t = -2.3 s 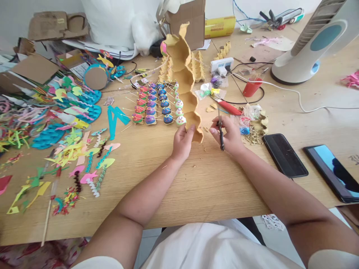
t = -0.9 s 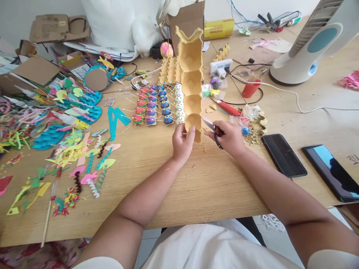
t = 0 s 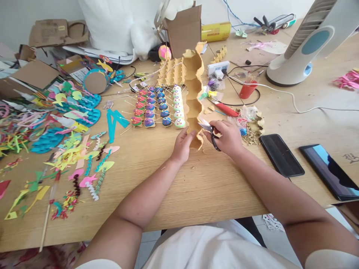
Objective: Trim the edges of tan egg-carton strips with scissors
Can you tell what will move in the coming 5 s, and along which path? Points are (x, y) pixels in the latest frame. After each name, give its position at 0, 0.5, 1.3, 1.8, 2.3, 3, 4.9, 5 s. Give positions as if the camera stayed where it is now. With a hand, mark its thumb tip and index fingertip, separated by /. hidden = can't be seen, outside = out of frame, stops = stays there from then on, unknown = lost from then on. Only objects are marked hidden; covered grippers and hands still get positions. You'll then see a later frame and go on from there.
tan egg-carton strip: (194, 96) (193, 96) (193, 97) (193, 98) (195, 99) (179, 88) hidden (164, 154)
black-handled scissors: (211, 131) (210, 130) (210, 130) (210, 129) (211, 129) (222, 123) (205, 134) (209, 131)
right hand: (203, 133)/(208, 128) (202, 133)/(209, 127) (202, 133)/(209, 127) (203, 133)/(209, 127) (204, 133)/(211, 127) (208, 125)/(213, 124) (202, 136)/(207, 131) (201, 135)/(208, 129)

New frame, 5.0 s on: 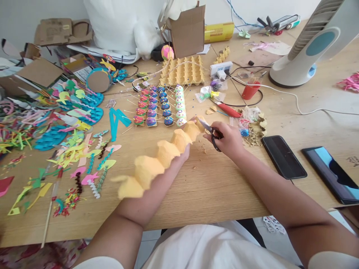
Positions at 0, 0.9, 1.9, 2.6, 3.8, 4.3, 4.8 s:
tan egg-carton strip: (165, 153) (205, 150) (194, 142) (197, 145) (197, 146) (197, 146) (196, 149)
black-handled scissors: (211, 132) (224, 120) (208, 134) stops
left hand: (192, 125)/(195, 121) (192, 125)/(194, 123) (187, 125)/(192, 125) (188, 125)/(198, 127) (187, 125)/(195, 129) (188, 125)/(196, 126) (188, 125)/(196, 124)
right hand: (203, 135)/(210, 130) (214, 126)/(215, 122) (205, 140)/(203, 132) (204, 138)/(205, 131) (202, 136)/(206, 131) (204, 137)/(206, 130) (204, 137)/(206, 127)

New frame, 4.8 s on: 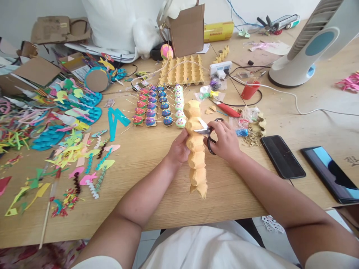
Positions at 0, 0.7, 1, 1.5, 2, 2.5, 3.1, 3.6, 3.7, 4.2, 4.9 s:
tan egg-carton strip: (196, 149) (197, 150) (195, 149) (195, 141) (192, 141) stops
black-handled scissors: (208, 132) (207, 134) (207, 132) (210, 130) (208, 134) (202, 138) (202, 138) (210, 132) (207, 135) (202, 138) (203, 137)
left hand: (188, 125)/(195, 124) (187, 124)/(195, 124) (184, 123)/(194, 126) (181, 123)/(190, 123) stops
right hand: (204, 137)/(205, 127) (205, 137)/(205, 130) (205, 134)/(207, 130) (204, 135)/(207, 128) (201, 137)/(203, 134) (197, 142)/(199, 140) (196, 141)/(199, 142) (200, 135)/(203, 135) (199, 138)/(202, 136) (197, 144)/(200, 141) (196, 142)/(199, 140)

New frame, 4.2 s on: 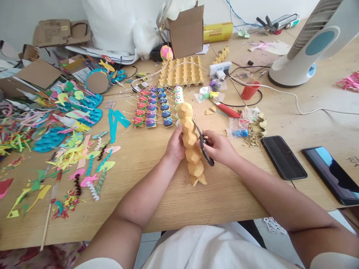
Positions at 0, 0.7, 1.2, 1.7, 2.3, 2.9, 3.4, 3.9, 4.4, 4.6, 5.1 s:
black-handled scissors: (202, 139) (203, 138) (205, 137) (202, 138) (201, 139) (204, 137) (207, 135) (203, 137) (201, 139) (202, 139) (208, 134)
right hand: (197, 145)/(200, 142) (196, 143)/(199, 141) (197, 143)/(200, 136) (197, 146)/(200, 141) (195, 145)/(198, 143) (195, 142)/(200, 140) (200, 140)/(202, 133) (201, 143)/(202, 138) (199, 144)/(202, 144) (200, 144)/(202, 145) (202, 136)/(203, 137)

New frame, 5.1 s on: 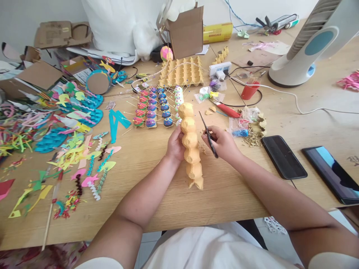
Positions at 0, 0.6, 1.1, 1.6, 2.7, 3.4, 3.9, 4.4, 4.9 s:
black-handled scissors: (208, 134) (205, 136) (204, 134) (204, 135) (205, 139) (203, 139) (210, 131) (211, 131) (210, 138)
right hand: (202, 136)/(204, 137) (200, 142)/(203, 132) (200, 142)/(202, 133) (203, 139)/(202, 132) (200, 143)/(203, 142) (197, 144)/(201, 144) (198, 135)/(204, 134) (201, 133)/(205, 131) (205, 144)/(207, 135)

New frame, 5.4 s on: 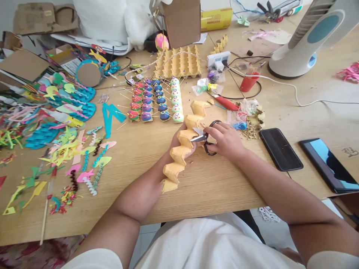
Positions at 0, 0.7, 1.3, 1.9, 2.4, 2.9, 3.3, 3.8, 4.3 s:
tan egg-carton strip: (184, 144) (183, 144) (183, 144) (185, 144) (186, 144) (186, 142) (190, 142) (195, 142) (196, 144)
black-handled scissors: (204, 137) (203, 137) (205, 137) (219, 127) (206, 139) (206, 139) (217, 129) (210, 131) (208, 133)
left hand: (187, 121)/(195, 117) (187, 123)/(194, 119) (192, 122)/(190, 124) (186, 120)/(187, 125) (185, 116)/(190, 124) (182, 117)/(187, 124) (180, 117)/(191, 120) (186, 121)/(192, 118) (187, 122)/(193, 119)
right hand: (204, 141)/(202, 130) (203, 141)/(202, 130) (206, 139)/(203, 131) (213, 130)/(213, 125) (204, 143)/(204, 137) (203, 142)/(204, 137) (207, 133)/(212, 129) (208, 140)/(207, 129) (208, 141)/(207, 130)

